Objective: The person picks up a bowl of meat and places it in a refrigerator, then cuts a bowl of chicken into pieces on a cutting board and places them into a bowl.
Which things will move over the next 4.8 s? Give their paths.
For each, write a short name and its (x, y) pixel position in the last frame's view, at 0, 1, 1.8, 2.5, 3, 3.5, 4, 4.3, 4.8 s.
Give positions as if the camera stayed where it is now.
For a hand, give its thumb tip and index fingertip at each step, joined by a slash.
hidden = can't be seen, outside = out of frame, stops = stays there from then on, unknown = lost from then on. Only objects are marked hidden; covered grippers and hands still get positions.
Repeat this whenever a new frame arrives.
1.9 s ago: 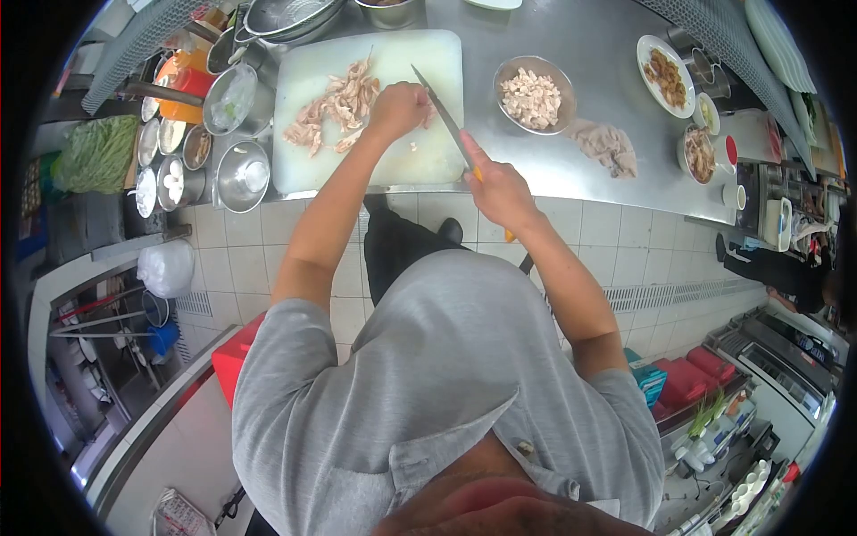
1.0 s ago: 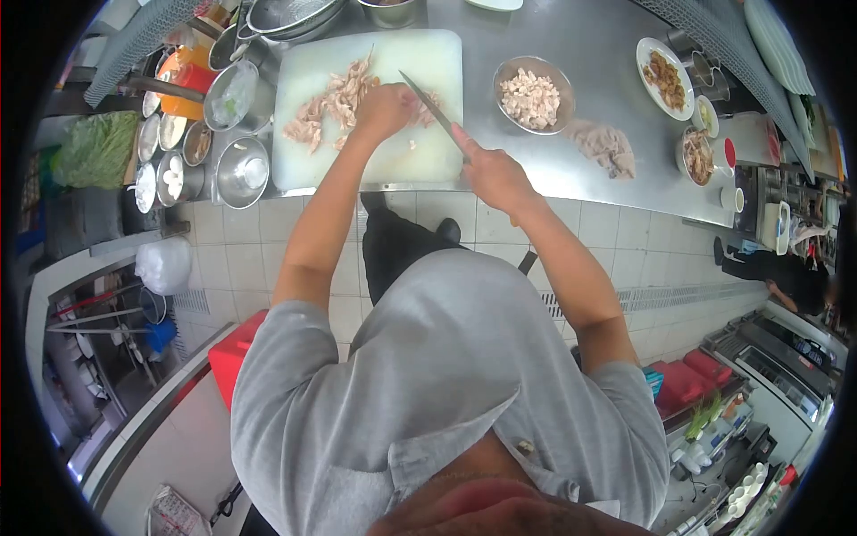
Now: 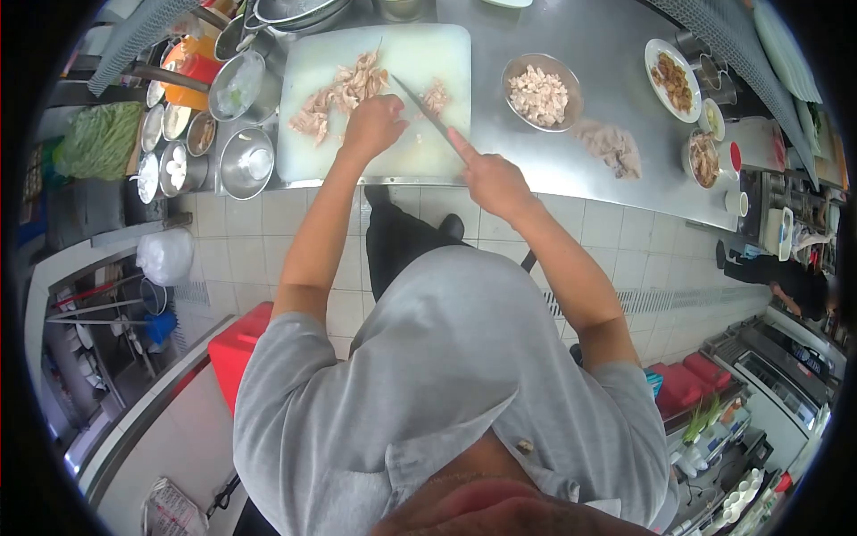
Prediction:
kitchen knife with orange handle: (446, 133) (468, 153) (576, 146) (473, 145) (479, 149) (458, 129) (452, 132) (449, 133) (445, 134)
small portion of cooked chicken: (435, 98) (426, 109) (533, 90) hidden hidden hidden hidden hidden hidden
pale strip of cooked chicken: (356, 128) (356, 128) (356, 128) (416, 103) (416, 105) (420, 105) (417, 108) (419, 102) (417, 101)
left hand: (403, 127)/(398, 110) (420, 131)/(415, 93) (530, 91)/(533, 69) (409, 113)/(406, 105) (406, 109)/(395, 89) (412, 110)/(410, 103) stops
right hand: (472, 175)/(454, 132) (472, 185)/(475, 142) (572, 180)/(585, 136) (481, 179)/(483, 135) (487, 181)/(489, 137) (474, 167)/(465, 123) (470, 172)/(459, 130) (470, 174)/(455, 130) (469, 175)/(452, 133)

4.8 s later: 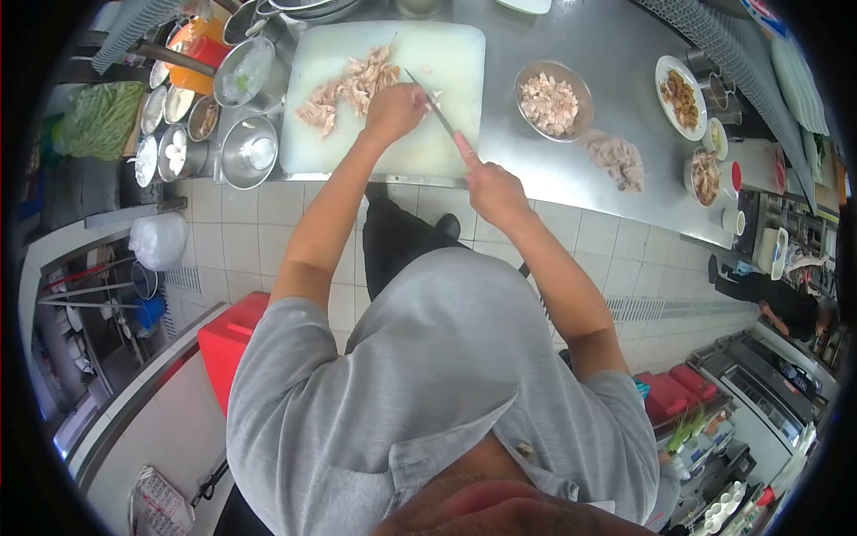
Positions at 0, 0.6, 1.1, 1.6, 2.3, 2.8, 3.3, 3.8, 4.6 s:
kitchen knife with orange handle: (455, 137) (450, 137) (447, 145) (442, 148) (434, 161) (466, 144) (465, 145) (458, 144) (457, 160)
pinkish chunk of cooked chicken: hidden hidden hidden (311, 115) (312, 112) (359, 103) (431, 119) (430, 122) hidden
left hand: (423, 109)/(420, 102) (416, 113)/(412, 105) (409, 115)/(405, 110) (405, 116)/(401, 113) (303, 107)/(295, 101) (356, 107)/(353, 100) (423, 119)/(424, 114) (421, 122)/(419, 112) (426, 121)/(430, 121)
right hand: (476, 180)/(462, 136) (479, 186)/(461, 139) (478, 194)/(456, 146) (473, 195)/(453, 150) (460, 204)/(444, 158) (481, 181)/(477, 136) (480, 188)/(474, 140) (484, 189)/(466, 141) (473, 199)/(455, 149)

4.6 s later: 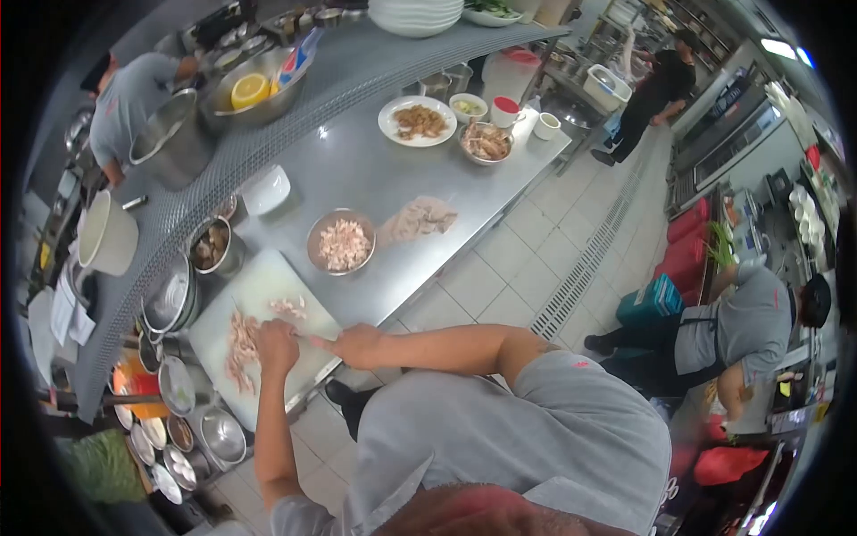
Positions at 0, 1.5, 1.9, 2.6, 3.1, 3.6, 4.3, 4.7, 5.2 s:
kitchen knife with orange handle: (319, 342) (312, 337) (309, 339) (310, 342) (309, 344) (310, 328) (326, 297) (327, 315) (314, 344)
pale strip of cooked chicken: (288, 308) (288, 308) (288, 308) (288, 308) (288, 308) (288, 308) (288, 308) (288, 328) (282, 328)
left hand: (288, 335)/(292, 333) (289, 341)/(285, 334) (291, 342)/(285, 341) (286, 347)/(285, 347) (279, 354)/(275, 351) (289, 341)/(283, 337) (291, 354)/(263, 335) (304, 348)/(267, 324) (300, 336)/(272, 319)
right hand: (350, 353)/(312, 337) (353, 349)/(316, 334) (354, 347)/(311, 335) (349, 351)/(312, 337) (347, 353)/(309, 339) (341, 341)/(311, 318) (352, 315)/(327, 291) (351, 331)/(328, 304) (329, 360)/(313, 331)

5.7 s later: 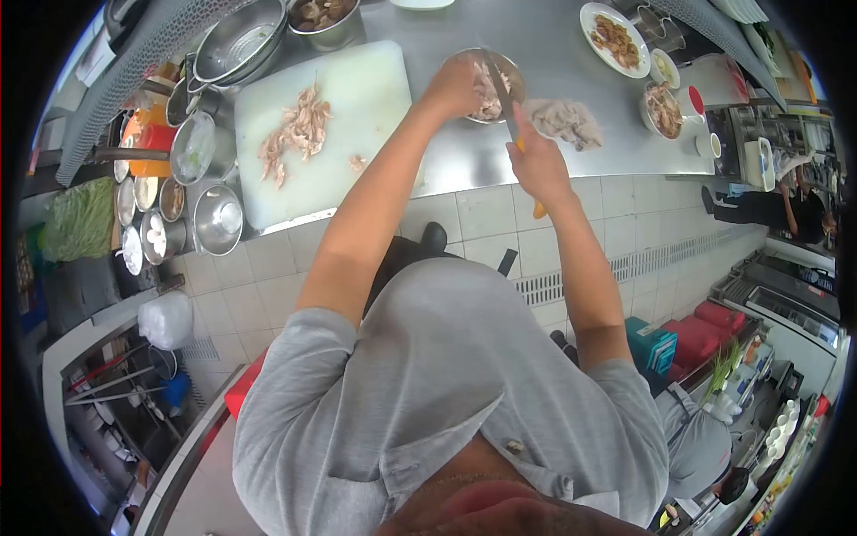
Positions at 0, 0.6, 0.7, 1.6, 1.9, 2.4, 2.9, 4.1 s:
kitchen knife with orange handle: (513, 126) (424, 167) (421, 166) (429, 155) (430, 154) (446, 172) (423, 151) (410, 145)
shreds of cooked chicken: (273, 150) (273, 150) (268, 154) (372, 126) (372, 126) (372, 118) (373, 119) (368, 126)
left hand: (480, 96)/(474, 63) (256, 139)/(243, 135) (267, 151)/(250, 146) (362, 114)/(350, 110) (355, 112)/(346, 110) (364, 126)/(356, 117) (369, 117)/(366, 115) (344, 121)/(340, 114)
right hand: (512, 148)/(519, 107) (442, 198)/(433, 151) (437, 195)/(427, 150) (441, 182)/(437, 139) (442, 182)/(438, 139) (458, 203)/(455, 155) (444, 182)/(430, 139) (433, 172)/(413, 132)

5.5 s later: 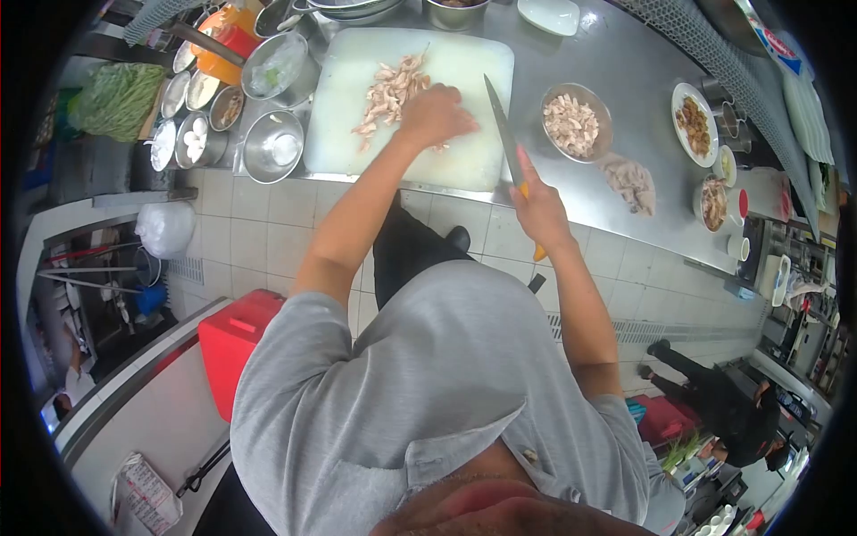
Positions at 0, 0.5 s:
left hand: (467, 123)/(453, 103) (402, 110)/(394, 106)

